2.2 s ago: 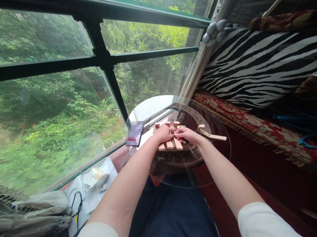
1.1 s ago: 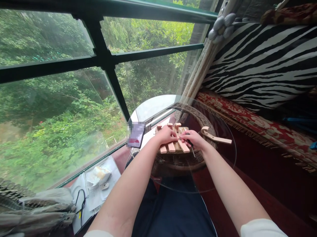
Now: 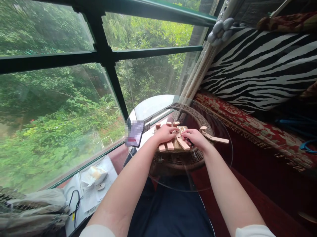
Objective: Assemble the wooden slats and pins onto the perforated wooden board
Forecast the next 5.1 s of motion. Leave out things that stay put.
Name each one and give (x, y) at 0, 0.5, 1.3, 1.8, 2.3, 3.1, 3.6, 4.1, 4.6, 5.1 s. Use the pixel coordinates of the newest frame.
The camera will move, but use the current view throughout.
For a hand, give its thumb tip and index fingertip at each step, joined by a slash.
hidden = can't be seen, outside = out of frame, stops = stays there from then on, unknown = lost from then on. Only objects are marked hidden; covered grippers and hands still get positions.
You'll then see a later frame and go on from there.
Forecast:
small black-handled screwdriver: (191, 144) (192, 146) (189, 146) (190, 146) (191, 147) (194, 141) (191, 128) (188, 129) (185, 130) (182, 130)
left hand: (176, 134)/(178, 131) (176, 138)/(178, 135) (176, 139)/(180, 138) (177, 140)/(180, 140) (177, 139)/(178, 141) (176, 141)/(179, 136) (176, 138)/(178, 134) stops
right hand: (181, 135)/(182, 136) (175, 138)/(178, 139) (177, 137)/(177, 139) (176, 138)/(177, 140) (176, 137)/(177, 140) (180, 126)/(181, 130) (193, 109)/(197, 117) (192, 111)/(198, 118) (188, 112)/(195, 119) (180, 113)/(187, 121)

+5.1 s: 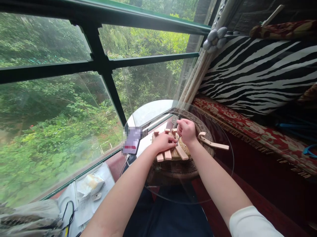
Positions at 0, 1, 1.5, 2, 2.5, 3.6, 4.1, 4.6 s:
small black-handled screwdriver: (179, 138) (181, 132) (182, 130) (180, 136) (181, 136) (182, 134) (181, 136) (182, 137)
right hand: (176, 120)/(184, 128) (175, 124)/(182, 132) (174, 125)/(180, 133) (180, 131)/(177, 127) (181, 131)/(178, 126) (177, 132)/(179, 131) (180, 131)/(181, 129) (183, 133)/(182, 131)

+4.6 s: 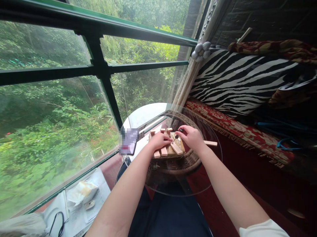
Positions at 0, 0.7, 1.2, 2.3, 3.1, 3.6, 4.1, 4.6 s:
left hand: (171, 142)/(172, 141) (171, 142)/(172, 141) (171, 142)/(171, 141) (168, 136)/(172, 135) (165, 139)/(171, 139) stops

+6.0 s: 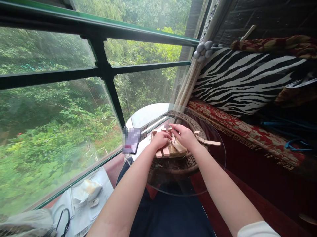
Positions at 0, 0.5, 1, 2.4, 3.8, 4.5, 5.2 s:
wooden hook slat: (174, 144) (175, 145) (175, 143) (179, 149) stops
wooden hook slat: (207, 142) (207, 142) (207, 142) (207, 140) (185, 146) stops
small black-handled screwdriver: (175, 136) (174, 132) (185, 135) hidden hidden hidden hidden
left hand: (167, 139)/(173, 140) (166, 139)/(172, 139) (167, 139)/(172, 140) (166, 141)/(168, 144) (178, 143)/(178, 143) (177, 142)/(181, 142) (176, 143)/(183, 143)
right hand: (174, 130)/(169, 123) (172, 131)/(170, 125) (188, 127)/(185, 127) (199, 141)/(202, 135) (180, 149)/(184, 156) (179, 147)/(184, 151) (184, 136)/(183, 136)

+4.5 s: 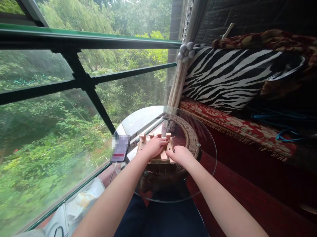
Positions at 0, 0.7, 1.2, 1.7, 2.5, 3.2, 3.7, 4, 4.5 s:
right hand: (166, 150)/(172, 154) (174, 138)/(174, 138) (173, 136)/(173, 137) (167, 138)/(169, 140) (165, 140)/(167, 142) (168, 130)/(165, 127) (166, 132)/(163, 129) (165, 133)/(163, 133) (167, 131)/(165, 130)

